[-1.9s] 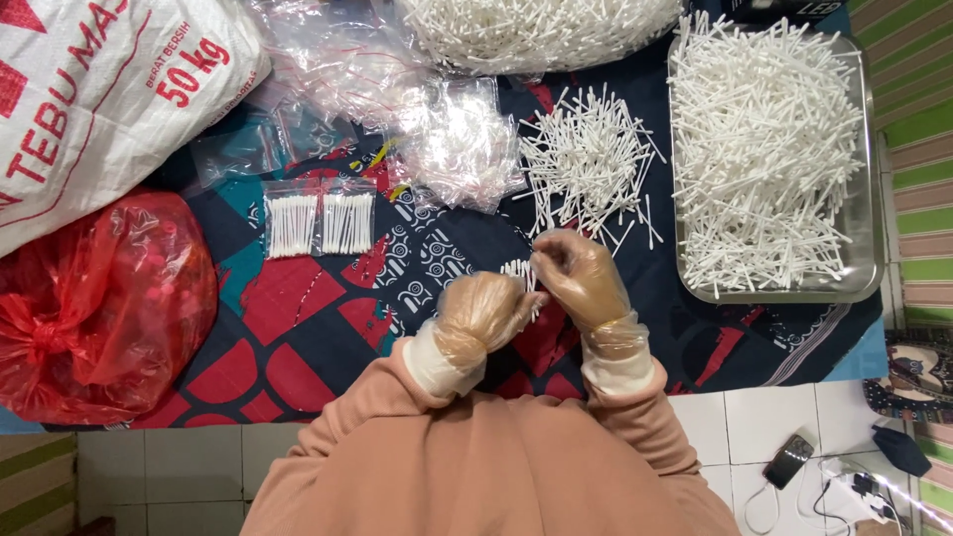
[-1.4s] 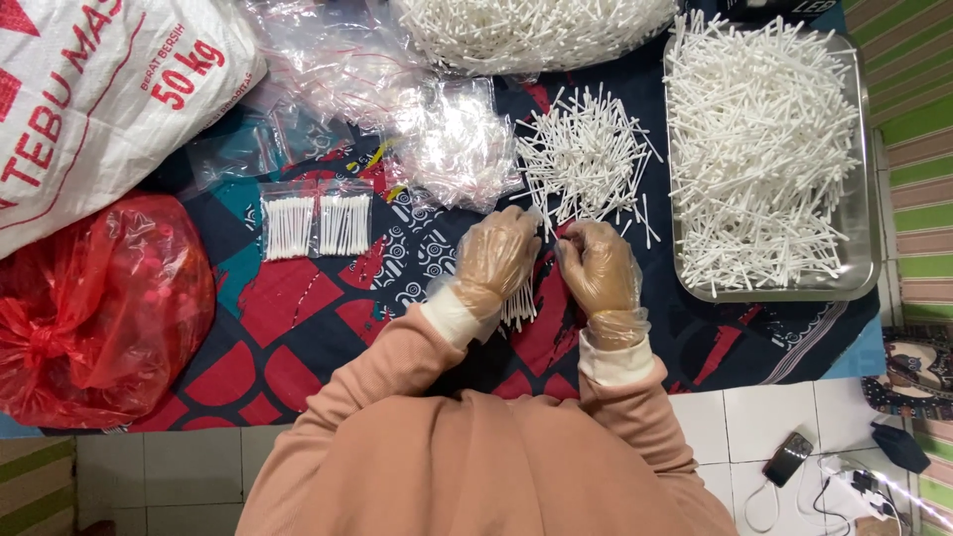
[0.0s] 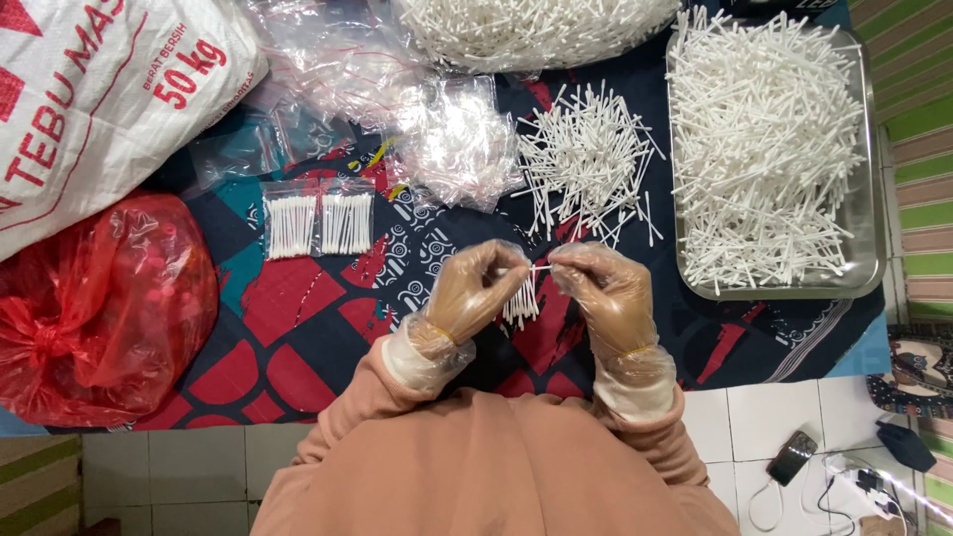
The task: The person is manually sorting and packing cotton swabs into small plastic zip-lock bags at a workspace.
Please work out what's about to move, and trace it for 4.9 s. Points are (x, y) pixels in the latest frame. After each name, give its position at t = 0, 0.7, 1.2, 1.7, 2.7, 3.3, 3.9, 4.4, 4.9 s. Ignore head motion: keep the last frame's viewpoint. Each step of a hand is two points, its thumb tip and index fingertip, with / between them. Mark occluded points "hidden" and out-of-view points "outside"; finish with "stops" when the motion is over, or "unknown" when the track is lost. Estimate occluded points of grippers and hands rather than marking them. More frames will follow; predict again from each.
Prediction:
small bunch of cotton swabs: (520, 299) (520, 297) (522, 295) (514, 291) (499, 272) stops
white cotton swab: hidden hidden hidden hidden hidden hidden (567, 249) (534, 275) hidden
left hand: (530, 272)/(524, 269) (509, 278)/(519, 257) (515, 355)/(525, 252) (521, 337)/(512, 256) (515, 310)/(498, 241) (539, 274)/(544, 216) (559, 264)/(562, 221) (535, 306)/(520, 296) (474, 214)/(458, 174)
right hand: (553, 271)/(556, 269) (545, 266)/(536, 250) (525, 344)/(546, 272) (523, 323)/(527, 264) (543, 275)/(550, 256) (558, 223)/(568, 247) (593, 260)/(589, 258) (537, 246)/(549, 237) (517, 226)/(515, 217)

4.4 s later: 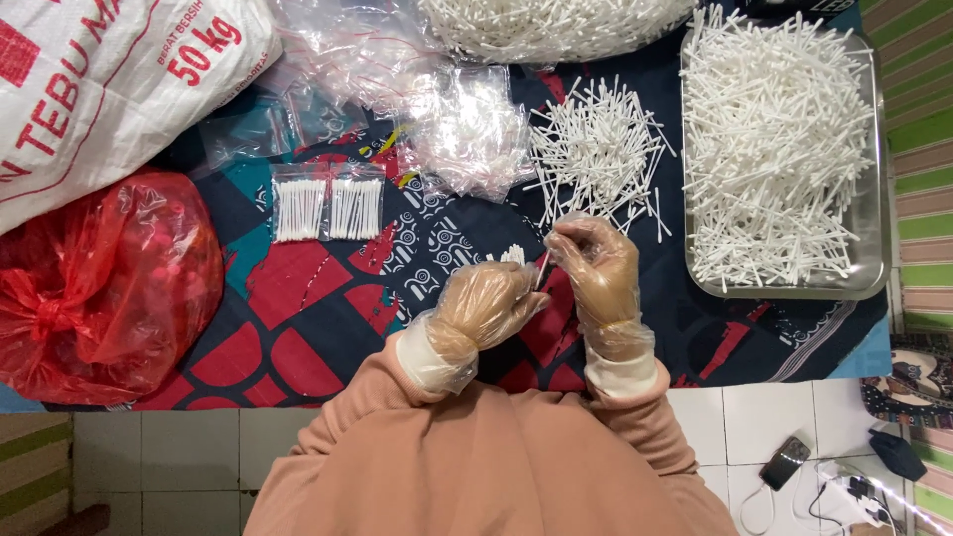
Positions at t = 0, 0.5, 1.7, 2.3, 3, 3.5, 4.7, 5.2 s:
small clear zip-lock bag: hidden hidden (483, 144) (483, 276) (497, 288) (501, 310) (500, 338) (494, 329)
left hand: (542, 301)/(527, 290) (483, 206)/(469, 166) (488, 190)/(451, 139) (526, 301)/(485, 230) (521, 328)/(506, 273) (533, 340)/(510, 284) (513, 314)/(499, 289) (529, 363)/(508, 292)
right hand: (547, 240)/(559, 232) (526, 220)/(525, 210) (513, 156)/(508, 154) (485, 292)/(494, 293) (486, 323)/(482, 320) (495, 326)/(508, 329) (531, 325)/(520, 344) (490, 360)/(489, 347)

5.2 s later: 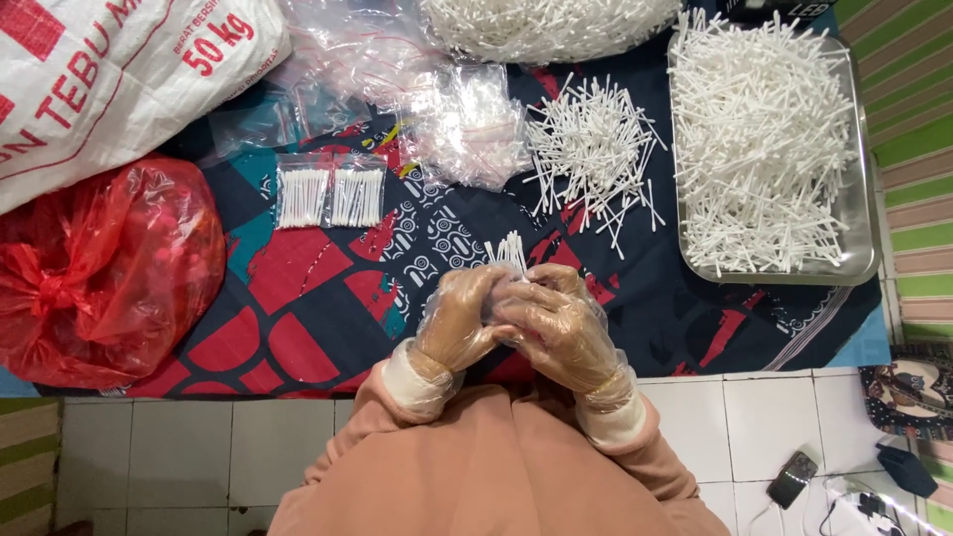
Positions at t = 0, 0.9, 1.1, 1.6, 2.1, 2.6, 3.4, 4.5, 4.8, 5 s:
small clear zip-lock bag: (500, 301) (477, 293) (463, 282) (471, 279) (483, 282) (493, 287) (471, 280) (485, 289) (458, 279) (453, 278)
white cotton swab: hidden hidden hidden (527, 245) (553, 242) (504, 278) hidden hidden hidden hidden
white cotton swab: hidden hidden hidden hidden hidden hidden (525, 252) (497, 281) hidden hidden
left hand: (533, 335)/(513, 272) (509, 300)/(497, 275) (499, 287)/(477, 263) (506, 283)/(482, 262) (524, 294)/(498, 261) (526, 296)/(509, 267) (512, 284)/(481, 259) (521, 298)/(499, 269) (507, 292)/(465, 259) (500, 285)/(459, 256)
right hand: (497, 325)/(496, 314) (534, 281)/(531, 282) (535, 273)/(537, 262) (524, 256)/(532, 258) (542, 257)/(562, 224) (508, 282)/(508, 278) (531, 263)/(527, 267) (503, 285)/(500, 278) (520, 259)/(525, 246) (515, 266)/(524, 265)

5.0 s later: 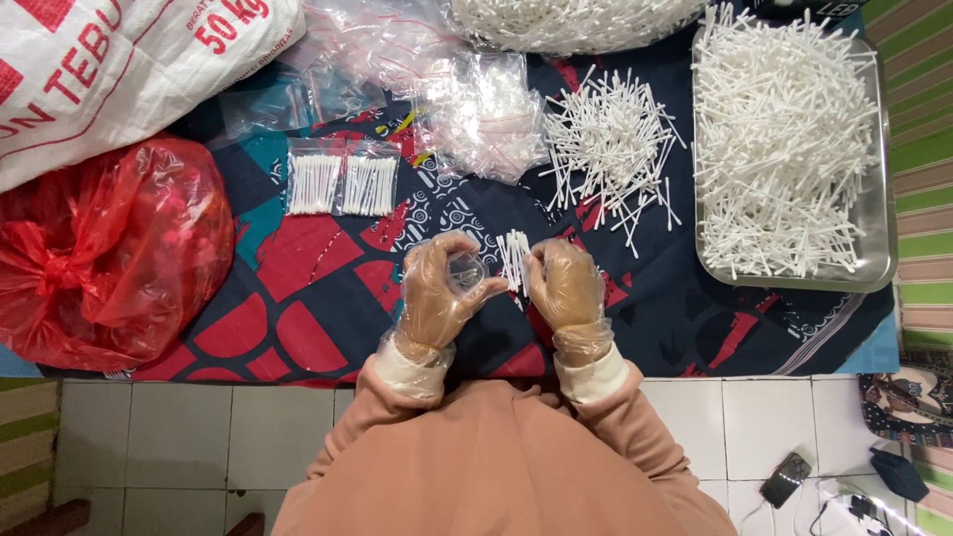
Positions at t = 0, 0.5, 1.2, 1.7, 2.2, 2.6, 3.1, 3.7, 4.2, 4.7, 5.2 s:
small clear zip-lock bag: (465, 272) (488, 277) (498, 283) (498, 279) (486, 272) (489, 273) (496, 278) (476, 275) (465, 278) (489, 280) (510, 289)
white cotton swab: hidden hidden hidden hidden hidden (544, 244) (515, 283) hidden hidden hidden hidden
white cotton swab: hidden hidden hidden hidden hidden hidden hidden hidden hidden (547, 248) (522, 290)
left hand: (513, 282)/(472, 250) (535, 295)/(499, 260) (542, 298)/(508, 263) (538, 295)/(509, 262) (530, 283)/(497, 256) (534, 284)/(500, 257) (536, 293)/(507, 260) (523, 287)/(489, 258) (512, 284)/(477, 258) (534, 294)/(502, 263) (545, 302)/(524, 272)
right hand: (525, 262)/(534, 261) (550, 265)/(550, 236) (578, 246)/(584, 240) (538, 254)/(540, 250) (538, 251)/(550, 244) (546, 249)/(549, 247) (545, 267)/(559, 265) (526, 261)/(531, 247) (531, 265)/(535, 266) (548, 262)/(551, 228) (536, 283)/(545, 283)

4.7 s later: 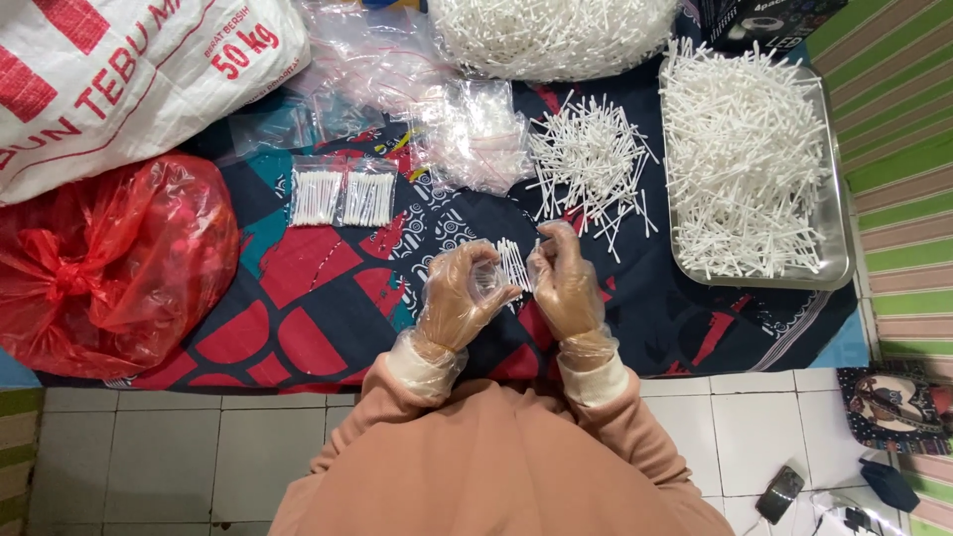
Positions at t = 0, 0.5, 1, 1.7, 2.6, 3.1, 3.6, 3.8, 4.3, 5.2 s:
small clear zip-lock bag: (485, 277) (505, 286) (474, 278) (475, 274) (488, 273) (510, 284) (468, 269) (447, 267) (438, 271) (469, 285)
white cotton swab: (538, 249) (516, 280) hidden hidden hidden hidden hidden hidden hidden hidden
white cotton swab: hidden hidden hidden hidden (532, 243) (522, 276) hidden hidden hidden hidden
left hand: (527, 288)/(497, 260) (537, 297)/(518, 269) (516, 285)/(487, 258) (517, 280)/(487, 257) (529, 282)/(499, 257) (550, 297)/(523, 266) (509, 276)/(480, 251) (490, 271)/(457, 248) (481, 274)/(448, 253) (504, 295)/(479, 268)
right hand: (539, 262)/(541, 230) (528, 273)/(537, 272) (520, 269)/(530, 255) (515, 264)/(526, 264) (543, 269)/(539, 229) (543, 271)/(555, 274) (523, 261)/(518, 257) (492, 270)/(488, 258) (480, 271)/(487, 268) (501, 278)/(495, 271)

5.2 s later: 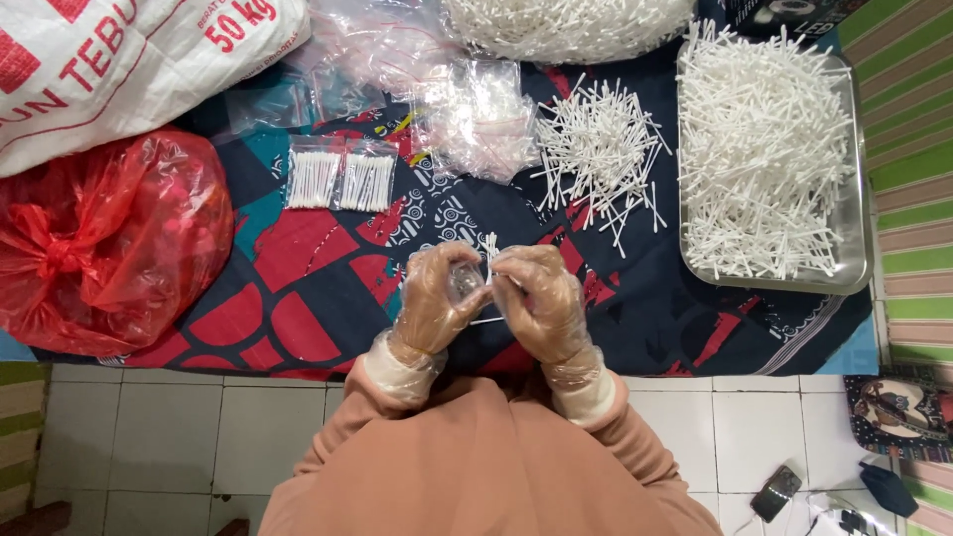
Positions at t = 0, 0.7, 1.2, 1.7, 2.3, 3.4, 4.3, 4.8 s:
small clear zip-lock bag: (465, 280) (442, 278) (481, 291) (453, 283) (457, 280) (499, 295) (450, 277) (490, 287)
white cotton swab: (488, 320) (484, 302) (515, 293) hidden hidden hidden hidden hidden
white cotton swab: hidden hidden hidden hidden (522, 260) (525, 295) hidden hidden
white cotton swab: hidden hidden hidden hidden hidden hidden (515, 263) (556, 274)
left hand: (501, 292)/(476, 262) (485, 286)/(457, 258) (523, 305)/(499, 271) (492, 292)/(467, 263) (497, 287)/(472, 261) (535, 306)/(521, 278) (489, 281)/(463, 259) (529, 299)/(510, 270)
right hand: (497, 275)/(490, 268) (488, 308)/(488, 308) (537, 286)/(550, 292) (515, 269)/(512, 256) (531, 272)/(531, 271) (543, 294)/(560, 297) (521, 276)/(527, 276) (587, 260)/(597, 261)

